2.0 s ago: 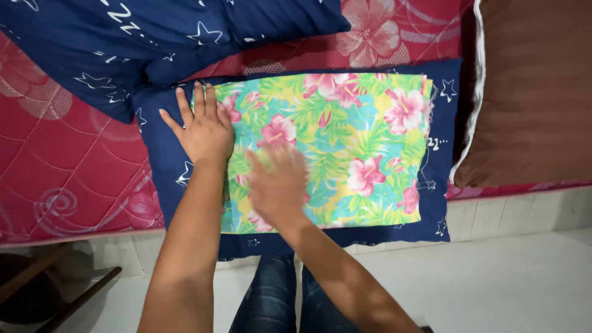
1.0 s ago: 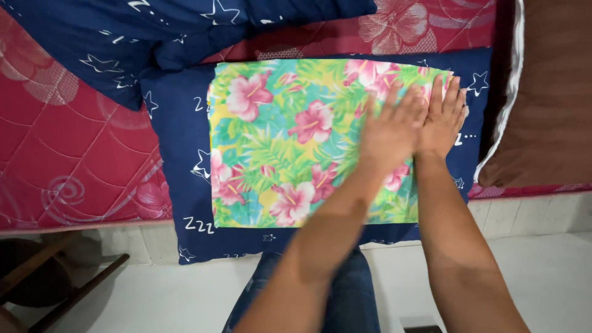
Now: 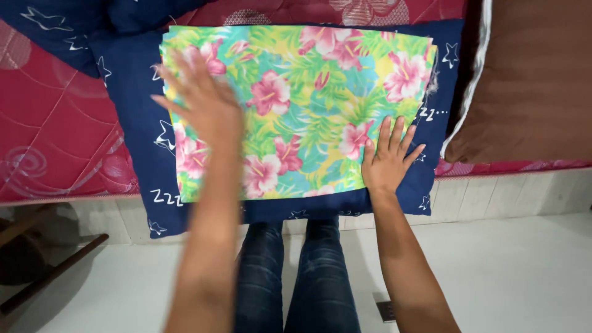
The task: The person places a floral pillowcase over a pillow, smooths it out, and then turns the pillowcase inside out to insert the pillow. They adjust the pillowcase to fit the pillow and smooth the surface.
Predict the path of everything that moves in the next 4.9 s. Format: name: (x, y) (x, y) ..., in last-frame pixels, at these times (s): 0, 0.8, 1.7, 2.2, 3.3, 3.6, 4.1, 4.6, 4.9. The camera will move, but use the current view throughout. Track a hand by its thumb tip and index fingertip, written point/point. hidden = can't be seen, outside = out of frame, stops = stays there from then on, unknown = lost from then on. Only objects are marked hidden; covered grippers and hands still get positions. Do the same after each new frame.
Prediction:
green floral pillowcase with white zipper: (296, 111) (296, 111) (296, 111) (297, 125) (357, 282) (370, 251) (382, 250) outside (283, 185)
left hand: (218, 78)/(189, 49) (214, 148)/(190, 122) (191, 48)/(160, 35) (188, 48)/(183, 44) (321, 202)/(295, 159) (285, 175)/(285, 164) (90, 33)/(92, 45) outside (155, 251)/(144, 249)
right hand: (367, 140)/(387, 117) (364, 138)/(387, 117) (365, 138)/(386, 115) (330, 163)/(331, 142) (373, 226)/(362, 214) (411, 245)/(399, 230) (511, 156)/(503, 136) (535, 176)/(530, 144) (423, 186)/(419, 174)

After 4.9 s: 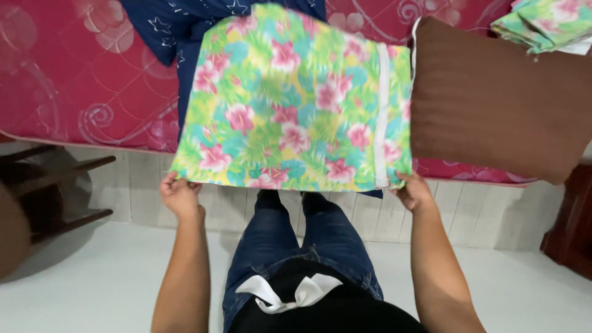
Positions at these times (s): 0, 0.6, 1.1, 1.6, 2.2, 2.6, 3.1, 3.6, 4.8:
green floral pillowcase with white zipper: (296, 106) (294, 118) (289, 66) (289, 103) (286, 110) (282, 104) (297, 106) stops
left hand: (182, 177)/(175, 173) (211, 166)/(207, 164) (110, 3)/outside (166, 149)/(168, 140) (182, 154)/(184, 144) (186, 163)/(175, 152) (352, 121)/(347, 98) (222, 84)/(212, 64) (236, 54)/(236, 48)
right hand: (396, 171)/(395, 164) (412, 159)/(407, 152) (467, 83)/(466, 68) (399, 172)/(397, 165) (379, 189)/(379, 187) (378, 182)/(381, 176) (350, 127)/(363, 107) (284, 117)/(288, 98) (381, 78)/(384, 64)

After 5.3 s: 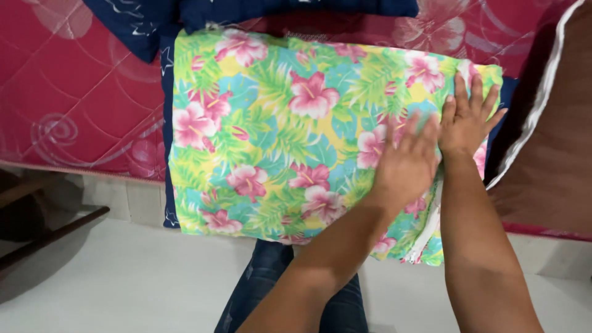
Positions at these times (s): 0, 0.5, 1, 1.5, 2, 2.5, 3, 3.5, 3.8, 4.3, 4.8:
left hand: (435, 157)/(434, 125) (216, 132)/(192, 110) (221, 125)/(195, 105) (329, 174)/(310, 156) (225, 179)/(208, 157) (408, 223)/(407, 189) (216, 162)/(192, 144) (203, 161)/(178, 146) (350, 167)/(341, 138) (226, 112)/(207, 88) (381, 165)/(377, 142)
right hand: (447, 100)/(457, 77) (453, 100)/(459, 89) (372, 174)/(389, 156) (428, 174)/(452, 161) (436, 170)/(462, 159) (437, 171)/(463, 159) (430, 178)/(456, 165) (347, 141)/(359, 113) (372, 132)/(392, 106) (380, 131)/(399, 106) (378, 137)/(395, 111)

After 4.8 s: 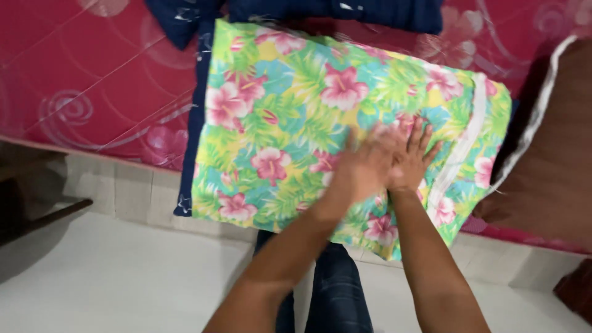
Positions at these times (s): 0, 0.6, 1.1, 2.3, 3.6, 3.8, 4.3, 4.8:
green floral pillowcase with white zipper: (338, 137) (338, 137) (344, 111) (459, 321) (461, 276) (450, 269) (445, 269) (418, 267)
left hand: (392, 168)/(391, 145) (341, 130)/(323, 97) (412, 245)/(425, 225) outside outside outside outside outside
right hand: (386, 142)/(406, 119) (431, 238)/(472, 233) (418, 245)/(417, 244) outside outside outside outside outside

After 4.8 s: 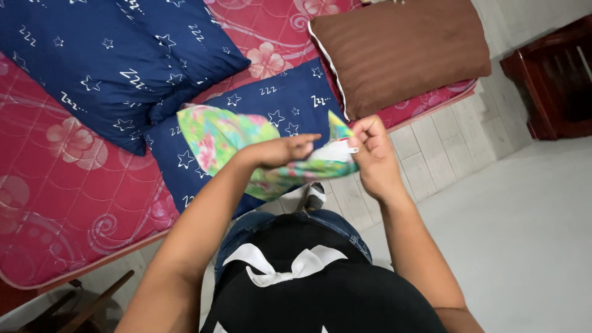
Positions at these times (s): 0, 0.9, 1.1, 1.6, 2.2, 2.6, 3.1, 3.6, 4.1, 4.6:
green floral pillowcase with white zipper: (254, 146) (264, 173) (261, 179) (273, 163) (281, 153) (273, 150) (258, 162) (271, 157) (273, 139) (273, 146)
left hand: (313, 148)/(322, 142) (291, 157)/(292, 142) (296, 147)/(295, 142) (288, 142)/(288, 139) (246, 150)/(249, 145) (228, 149)/(230, 146) (257, 128)/(252, 116) (280, 138)/(274, 135) (288, 153)/(289, 148) (286, 138)/(280, 136)
right hand: (350, 137)/(355, 134) (302, 134)/(302, 131) (299, 131)/(300, 129) (317, 107)/(318, 106) (364, 93)/(368, 90) (373, 98)/(380, 92) (282, 137)/(283, 138) (299, 127)/(297, 130) (310, 126)/(308, 127) (301, 139)/(303, 136)

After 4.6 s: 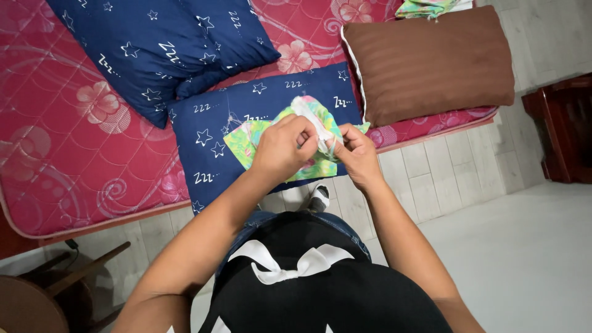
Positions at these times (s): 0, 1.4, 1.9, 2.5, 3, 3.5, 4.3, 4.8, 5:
green floral pillowcase with white zipper: (301, 143) (304, 162) (282, 146) (291, 153) (304, 164) (312, 170) (296, 148) (306, 163) (306, 162)
left hand: (316, 138)/(311, 135) (299, 127)/(289, 108) (330, 148)/(319, 142) (320, 148)/(322, 146) (317, 140)/(321, 141) (325, 152)/(323, 151) (337, 160)/(329, 160) (334, 152)/(330, 143) (328, 150)/(325, 149)
right hand: (328, 141)/(330, 139) (351, 135)/(349, 140) (341, 138)/(338, 138) (337, 145)/(333, 137) (329, 156)/(329, 147) (332, 158)/(333, 145) (343, 144)/(341, 135) (338, 151)/(337, 143) (335, 154)/(335, 148)

